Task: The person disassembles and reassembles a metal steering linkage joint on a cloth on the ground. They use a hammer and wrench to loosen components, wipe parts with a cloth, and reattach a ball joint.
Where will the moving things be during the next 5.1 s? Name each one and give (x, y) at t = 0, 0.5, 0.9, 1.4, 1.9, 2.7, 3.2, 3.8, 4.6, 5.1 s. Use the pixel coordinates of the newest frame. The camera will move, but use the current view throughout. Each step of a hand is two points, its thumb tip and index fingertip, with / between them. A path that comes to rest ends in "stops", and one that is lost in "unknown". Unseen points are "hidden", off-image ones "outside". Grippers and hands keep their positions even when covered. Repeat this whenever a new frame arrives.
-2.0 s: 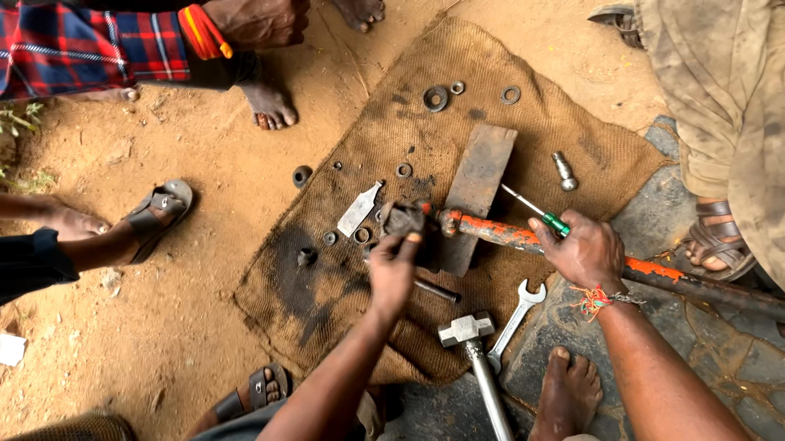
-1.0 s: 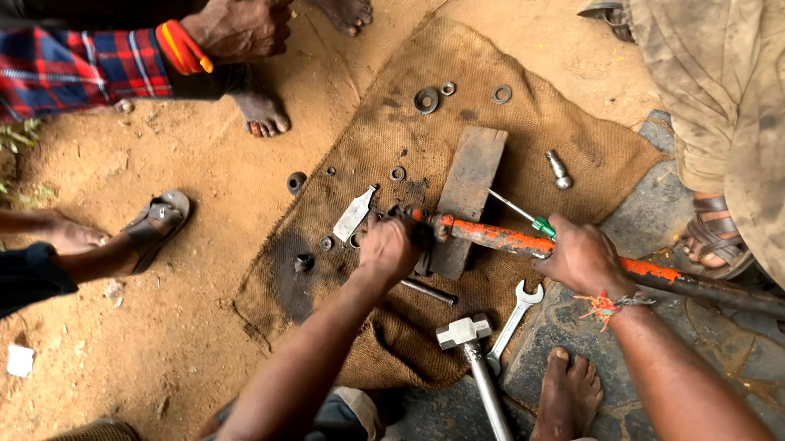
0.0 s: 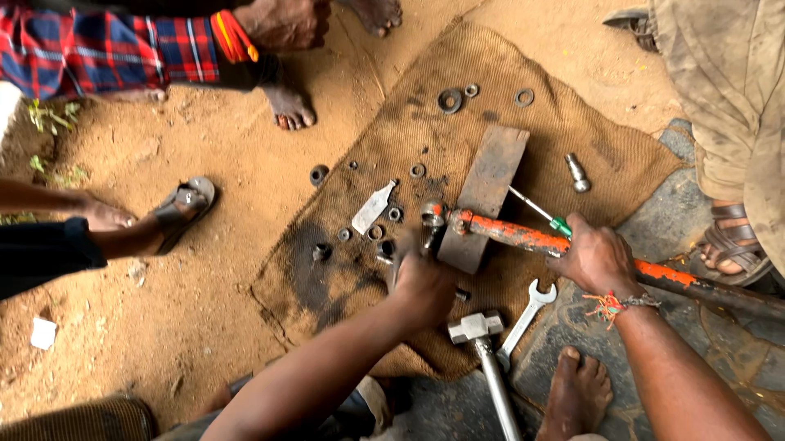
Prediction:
worn red-orange steering tie rod: (644, 269) (642, 286) (640, 286) (650, 296) (686, 295) (696, 304) (690, 309) (701, 319) (696, 325) (721, 323)
green-handled screwdriver: (546, 216) (547, 236) (541, 255) (550, 253) (568, 263) (542, 264) (543, 265) (543, 270) (567, 281) (594, 280)
dirty grey rag: (405, 255) (383, 248) (421, 253) (415, 240) (421, 202) (449, 194) (459, 274) (468, 261) (443, 264) (491, 246)
left hand: (436, 293)/(434, 274) (379, 246)/(384, 238) (413, 221)/(416, 224) (424, 240)/(431, 218) (424, 225)/(420, 203) (467, 226)/(460, 224) (468, 251)/(472, 260) (468, 251)/(454, 243) (435, 263)/(450, 231) (487, 227)/(490, 217)
right hand: (551, 262)/(572, 235) (553, 272)/(571, 250) (551, 278)/(567, 247) (562, 289)/(563, 265) (602, 277)/(599, 256) (600, 279)/(599, 266) (606, 281)/(604, 271) (605, 289)/(604, 275) (607, 300)/(611, 277) (608, 300)/(620, 276)

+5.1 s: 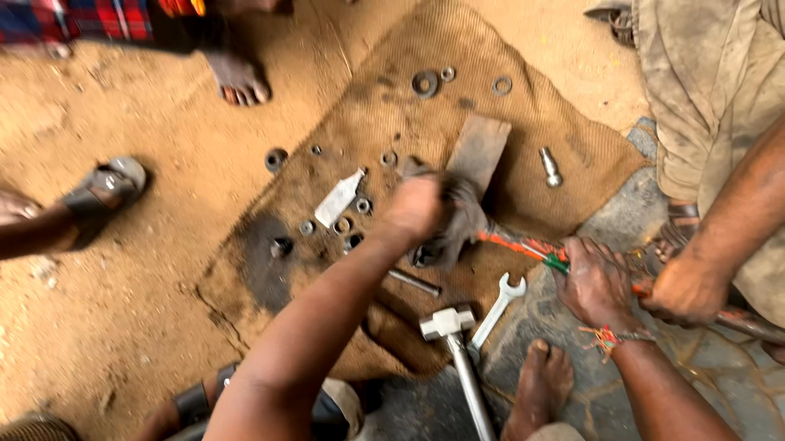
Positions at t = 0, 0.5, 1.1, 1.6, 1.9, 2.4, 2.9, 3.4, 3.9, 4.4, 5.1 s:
green-handled screwdriver: (537, 252) (567, 253) (507, 332) (510, 293) (513, 260) (516, 281) (496, 341) (504, 270) (504, 270) (504, 270) hidden
dirty grey rag: (451, 220) (425, 291) (405, 258) (402, 254) (406, 253) (393, 244) (396, 274) (434, 310) (477, 288) stops
steel hammer: (460, 355) (460, 355) (460, 355) (460, 355) (460, 355) (460, 355) (460, 355) (460, 355) (477, 356) (489, 393) (616, 413)
steel punch rod: (407, 278) (407, 278) (407, 278) (407, 278) (407, 278) (407, 278) (407, 278) (374, 259) (405, 284) (465, 193) (526, 209)
left hand: (451, 202)/(453, 192) (427, 280)/(437, 280) (426, 251)/(416, 245) (423, 249)/(414, 244) (428, 250)/(424, 248) (418, 245)/(413, 242) (422, 269)/(426, 277) (396, 280)/(402, 267) (379, 288)/(377, 293) (466, 215)/(457, 207) (506, 228)/(532, 210)
right hand: (554, 270)/(565, 248) (550, 281)/(569, 265) (496, 363)/(502, 353) (500, 313)/(509, 316) (506, 285)/(512, 292) (515, 305)/(513, 306) (501, 361)/(501, 352) (480, 344)/(491, 323) (463, 366)/(479, 350) (465, 379)/(483, 381) (580, 398)/(596, 403)

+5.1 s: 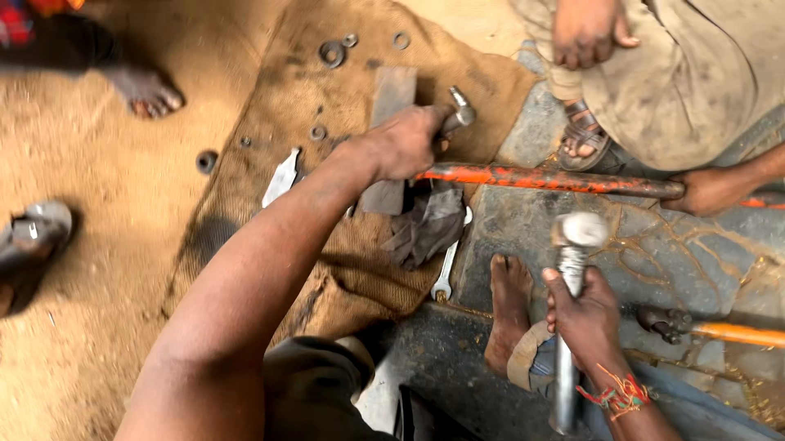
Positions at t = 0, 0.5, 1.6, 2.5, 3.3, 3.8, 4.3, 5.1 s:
steel hammer: (572, 276) (528, 261) (539, 270) (509, 288) (507, 256) (506, 198) outside (529, 242)
steel punch rod: (449, 125) (468, 131) (447, 111) (354, 122) (359, 131) (359, 130) (358, 128) (377, 114)
left hand: (438, 141)/(455, 122) (483, 150)/(461, 159) (470, 133)/(452, 136) (401, 102)/(403, 127) (401, 102)/(404, 137) (398, 105)/(405, 133) (400, 103)/(406, 135) (428, 99)/(423, 126)
right hand: (542, 276)/(555, 277) (504, 271)/(509, 267) (532, 257)/(515, 283) (507, 283)/(509, 306) (508, 252)/(509, 277) (503, 196)/(512, 229) (485, 111)/(490, 101) (534, 252)/(527, 264)

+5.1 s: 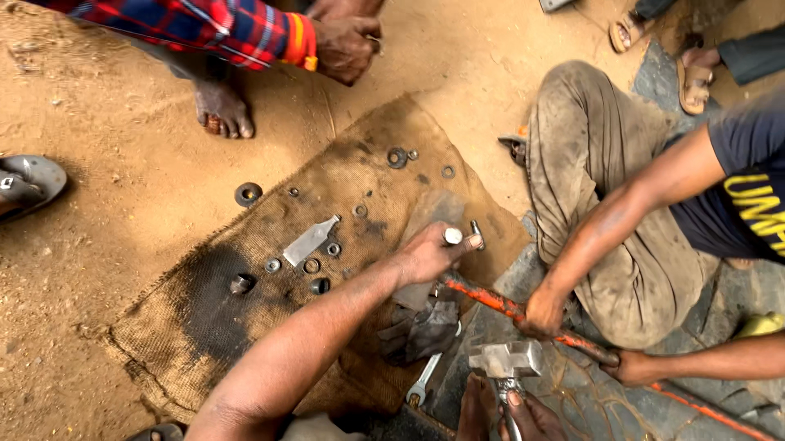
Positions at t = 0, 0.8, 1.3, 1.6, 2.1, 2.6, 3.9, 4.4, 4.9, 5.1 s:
dirty grey rag: (420, 331) (420, 331) (420, 331) (420, 331) (420, 331) (420, 331) (418, 336) (449, 365) (584, 324) (579, 370)
steel hammer: (508, 386) (521, 380) (514, 305) (495, 393) (479, 391) (499, 377) (424, 378) stops
steel punch rod: (450, 243) (506, 267) (475, 252) (456, 242) (453, 252) (439, 248) (292, 280) (299, 277) (305, 275) (305, 275)
left hand: (481, 243)/(464, 260) (495, 272)/(460, 281) (471, 283)/(453, 278) (470, 246)/(451, 257) (477, 260)/(458, 277) (466, 253)/(441, 268) (329, 321)/(345, 290) (386, 290)/(403, 275) (526, 319)/(524, 302) (534, 348)/(531, 332)
right hand: (511, 397)/(500, 407) (516, 384)/(495, 394) (519, 324)/(510, 332) (482, 404)/(472, 420) (484, 398)/(472, 406) (503, 382)/(492, 402) (435, 340)/(436, 325) (476, 364)/(470, 375) (529, 317)/(533, 284) (533, 313)/(522, 294)

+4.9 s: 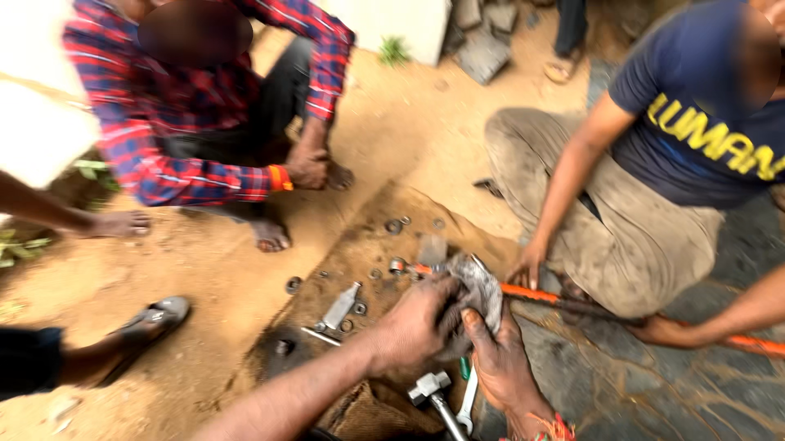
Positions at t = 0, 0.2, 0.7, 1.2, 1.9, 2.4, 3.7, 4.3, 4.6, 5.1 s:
dirty grey rag: (472, 298) (451, 323) (472, 316) (488, 323) (473, 345) (479, 318) (446, 328) (440, 316) (415, 292) (481, 352)
steel bearing cup ring: hidden hidden hidden hidden hidden hidden (469, 319) (466, 317) (513, 315) (516, 341)
left hand: (459, 314)/(458, 302) (443, 327)/(442, 316) (457, 319)/(456, 316) (472, 327)/(463, 316) (452, 326)/(452, 286) (444, 295)/(440, 293) (457, 324)/(453, 317) (448, 314)/(434, 284) (421, 296)/(423, 300) (483, 377)/(492, 352)
right hand: (465, 312)/(466, 287) (456, 306)/(449, 295) (516, 303)/(475, 288) (519, 286)/(500, 275) (488, 336)/(478, 308) (503, 294)/(498, 285) (465, 327)/(457, 326) (482, 325)/(476, 317) (525, 326)/(514, 321) (512, 357)/(501, 319)

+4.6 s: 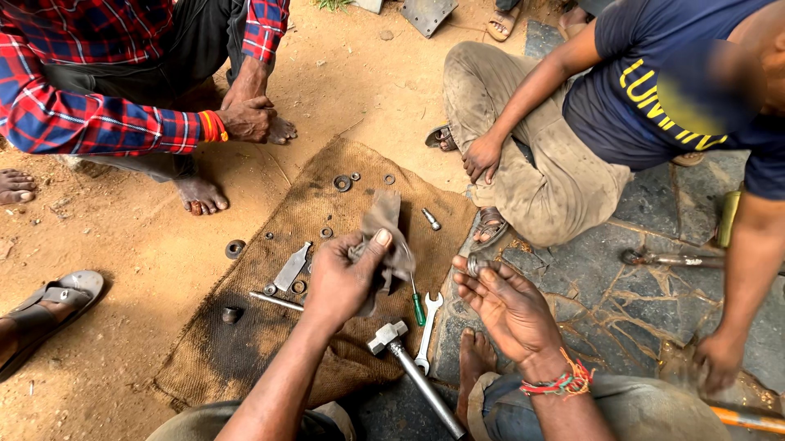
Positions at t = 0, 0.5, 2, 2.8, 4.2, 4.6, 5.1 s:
dirty grey rag: (385, 245) (461, 294) (383, 356) stops
steel bearing cup ring: (476, 265) (477, 288) (452, 279) (448, 277) (386, 305) (455, 224) (481, 233)
left hand: (391, 249)/(392, 254) (452, 319)/(459, 297) (437, 294)/(432, 286) (438, 293)/(436, 283) (293, 319)/(313, 306) (288, 312)/(315, 289) (289, 291)/(293, 288)
right hand: (488, 272)/(478, 268) (476, 301)/(465, 268) (464, 292)/(450, 260) (461, 287)/(442, 258) (374, 310)/(373, 307) (451, 225)/(450, 221) (474, 232)/(471, 225)

